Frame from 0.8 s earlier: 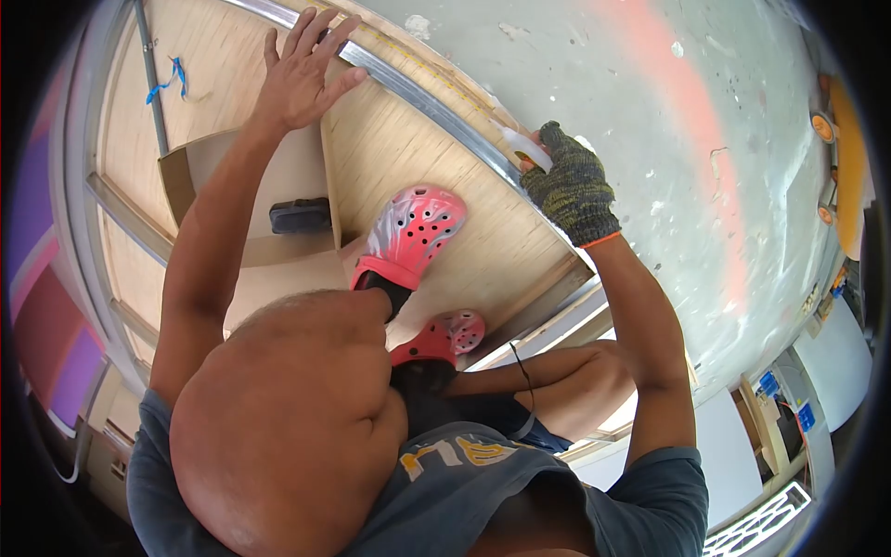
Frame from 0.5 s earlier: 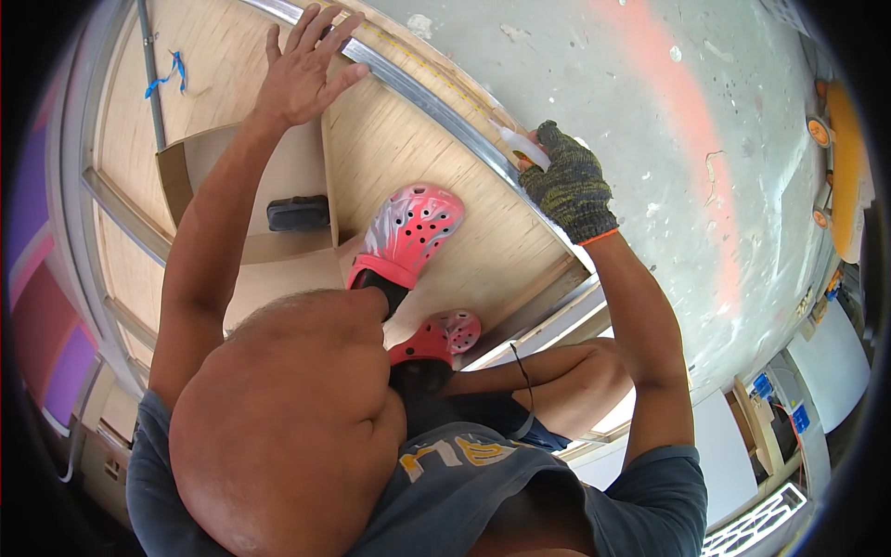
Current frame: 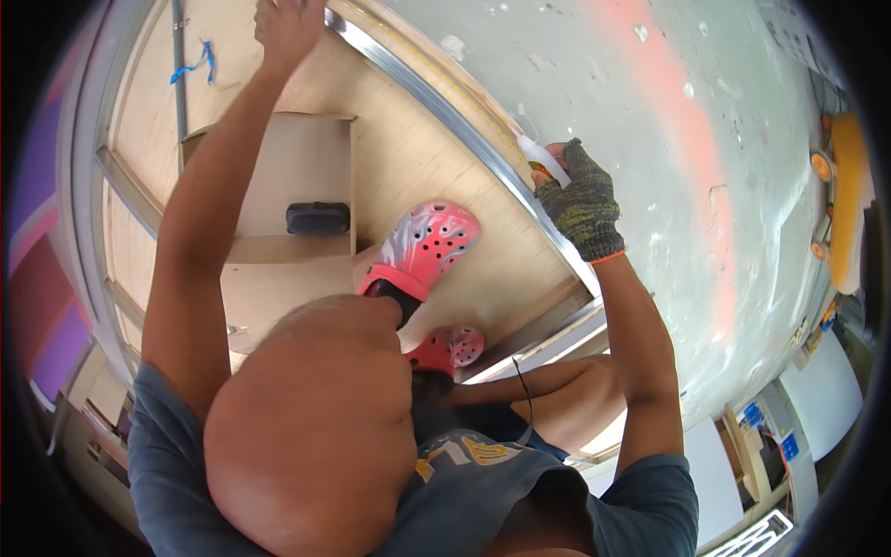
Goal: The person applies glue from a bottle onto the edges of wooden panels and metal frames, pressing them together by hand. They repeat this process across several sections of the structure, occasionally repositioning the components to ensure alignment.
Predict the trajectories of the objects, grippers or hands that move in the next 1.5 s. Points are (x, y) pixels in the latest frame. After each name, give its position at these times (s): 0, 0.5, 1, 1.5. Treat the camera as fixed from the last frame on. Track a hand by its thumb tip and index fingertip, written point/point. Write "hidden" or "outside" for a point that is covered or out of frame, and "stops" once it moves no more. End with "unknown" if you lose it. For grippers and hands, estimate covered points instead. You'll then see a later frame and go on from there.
small white plastic glue bottle: (543, 162) (458, 63) (447, 62) (443, 58)
right hand: (536, 177)/(545, 157) (456, 79)/(465, 57) (445, 76)/(454, 56) (442, 75)/(448, 55)

